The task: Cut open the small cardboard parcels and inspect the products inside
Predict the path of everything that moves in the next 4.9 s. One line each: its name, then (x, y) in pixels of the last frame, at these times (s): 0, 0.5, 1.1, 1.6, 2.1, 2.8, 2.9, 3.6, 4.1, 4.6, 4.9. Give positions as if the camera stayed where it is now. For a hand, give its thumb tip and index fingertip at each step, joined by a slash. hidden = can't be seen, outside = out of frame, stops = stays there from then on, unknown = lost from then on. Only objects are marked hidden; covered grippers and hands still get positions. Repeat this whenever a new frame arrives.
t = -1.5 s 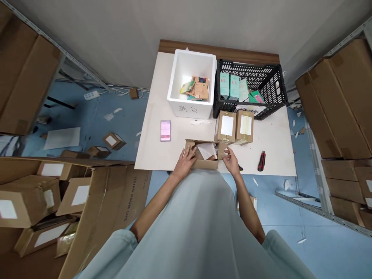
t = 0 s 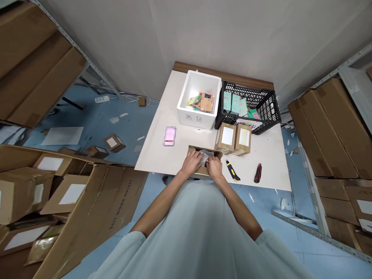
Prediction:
flat peach product box: (204, 162) (202, 160) (215, 151) (212, 140) (207, 140) (209, 142) (212, 140) (212, 136) (212, 139) (212, 142) (210, 150)
left hand: (201, 163)/(205, 157) (197, 154)/(202, 154) (202, 144)/(205, 148) (206, 145)/(201, 143) (202, 124)/(200, 123) (213, 145)/(215, 143) (211, 144)/(211, 141) (215, 144)/(209, 141) (209, 142)/(201, 133) (208, 145)/(203, 138) (205, 144)/(201, 145)
right hand: (209, 162)/(208, 161) (209, 163)/(205, 164) (229, 146)/(229, 146) (230, 132)/(226, 132) (220, 156)/(218, 154) (215, 159)/(211, 155) (215, 157)/(211, 157) (207, 155)/(212, 146) (222, 149)/(219, 146) (223, 149)/(221, 145) (226, 151)/(222, 149)

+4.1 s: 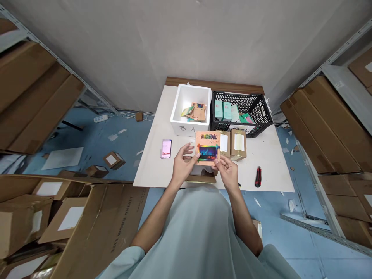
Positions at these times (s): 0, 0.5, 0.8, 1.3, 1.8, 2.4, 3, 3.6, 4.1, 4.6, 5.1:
small cardboard parcel with white padding: (201, 173) (201, 173) (201, 173) (201, 173) (201, 173) (201, 173) (201, 173) (200, 169) (201, 167) (199, 172) (210, 199)
flat peach product box: (208, 148) (208, 150) (206, 159) (206, 154) (206, 158) (202, 176) (200, 113) stops
left hand: (201, 153)/(193, 144) (199, 156)/(195, 150) (196, 156)/(193, 157) (193, 158)/(194, 158) (198, 157)/(194, 161) (193, 177)/(192, 173) (177, 129)/(172, 120) (188, 170)/(185, 169) (188, 173)/(185, 167) (184, 174)/(184, 165) (191, 194)/(196, 182)
right hand: (214, 158)/(212, 155) (215, 159)/(214, 154) (218, 160)/(214, 159) (218, 160)/(216, 155) (213, 159)/(214, 162) (207, 178)/(206, 168) (215, 132)/(215, 128) (213, 172)/(213, 172) (214, 174)/(213, 173) (214, 184)/(213, 181) (222, 222)/(221, 219)

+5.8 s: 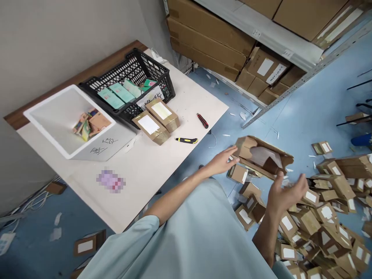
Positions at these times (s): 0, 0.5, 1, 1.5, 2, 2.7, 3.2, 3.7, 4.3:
small taped cardboard parcel with white label: (151, 127) (151, 127) (151, 127) (148, 128) (152, 159) (150, 161) (152, 159) (148, 163) (158, 167)
left hand: (238, 159)/(239, 149) (199, 138)/(198, 134) (152, 157)/(151, 156) (136, 162)/(137, 159) (140, 170)/(138, 168) (141, 176)/(140, 173) (150, 180)/(149, 176) (135, 178)/(135, 174) (149, 187)/(147, 181)
right hand: (278, 170)/(284, 170) (222, 128)/(224, 121) (160, 138)/(162, 128) (154, 144)/(156, 134) (170, 161)/(167, 150) (163, 154)/(169, 150) (169, 159)/(171, 156) (161, 154)/(164, 150) (172, 162)/(171, 157)

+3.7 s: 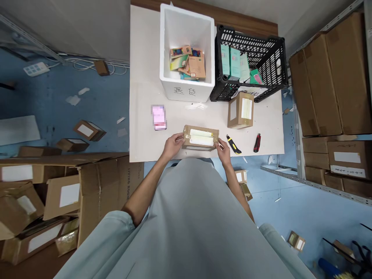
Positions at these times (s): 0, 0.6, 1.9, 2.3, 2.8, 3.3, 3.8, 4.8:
small taped cardboard parcel with white label: (201, 138) (199, 145) (202, 136) (199, 146) (211, 147) (203, 146) (189, 142) (199, 152)
left hand: (184, 140)/(184, 134) (180, 152)/(181, 144) (185, 147)/(185, 142) (182, 143)/(183, 142) (207, 153)/(210, 150) (191, 146)/(189, 145) (173, 142)/(173, 141) (183, 157)/(182, 156)
right hand: (217, 143)/(216, 139) (213, 152)/(212, 147) (214, 150)/(214, 146) (213, 146)/(214, 147) (228, 147)/(225, 151) (218, 147)/(218, 149) (202, 145)/(202, 146) (215, 159)/(215, 161)

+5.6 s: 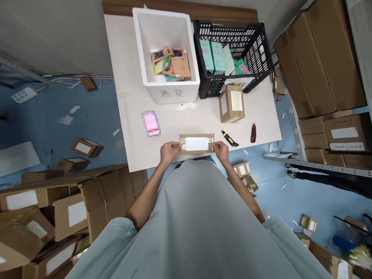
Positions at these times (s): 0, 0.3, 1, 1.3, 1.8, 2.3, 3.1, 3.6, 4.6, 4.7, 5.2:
small taped cardboard parcel with white label: (196, 144) (199, 135) (185, 139) (185, 139) (185, 139) (190, 138) (203, 139) stops
small cardboard parcel with yellowish taped label: (232, 104) (232, 104) (232, 102) (233, 102) (244, 100) stops
yellow and black utility knife: (230, 139) (230, 139) (230, 139) (230, 139) (230, 139) (227, 137) (224, 132) (201, 140) (194, 141) (195, 141) (216, 135)
left hand: (181, 145)/(180, 145) (183, 139)/(182, 138) (221, 120)/(218, 112) (232, 119)/(229, 113) (243, 118)/(240, 111) (199, 128)/(193, 121) (185, 145)/(185, 137) stops
right hand: (213, 144)/(212, 145) (216, 135)/(215, 136) (233, 114)/(239, 110) (237, 114)/(238, 111) (251, 112)/(253, 108) (228, 142)/(228, 139) (223, 136)/(221, 135) (198, 142)/(201, 139) (195, 143)/(199, 139) (196, 142)/(199, 139) (217, 137)/(218, 134)

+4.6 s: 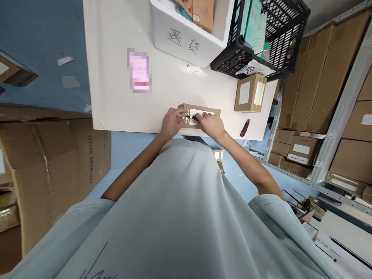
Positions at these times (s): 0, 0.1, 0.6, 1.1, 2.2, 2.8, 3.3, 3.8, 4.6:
small taped cardboard parcel with white label: (199, 119) (199, 119) (197, 117) (189, 119) (187, 119) (189, 120) (192, 119) (193, 119) (185, 115)
yellow and black utility knife: (195, 119) (196, 119) (217, 120) (233, 123) (223, 120) (224, 122) (220, 121) (221, 121) (217, 129)
left hand: (185, 120)/(186, 112) (184, 120)/(186, 112) (184, 119)/(185, 112) (183, 118)/(183, 111) (183, 118)/(184, 112) (185, 118)/(185, 112) (185, 118)/(187, 112) (186, 119)/(188, 112) (170, 117)/(170, 111)
right hand: (195, 120)/(198, 118) (196, 120)/(199, 118) (218, 122)/(218, 120) (235, 125)/(235, 125) (230, 122)/(227, 123) (228, 126)/(227, 123) (225, 124)/(224, 121) (227, 122)/(224, 122) (215, 121)/(212, 124)

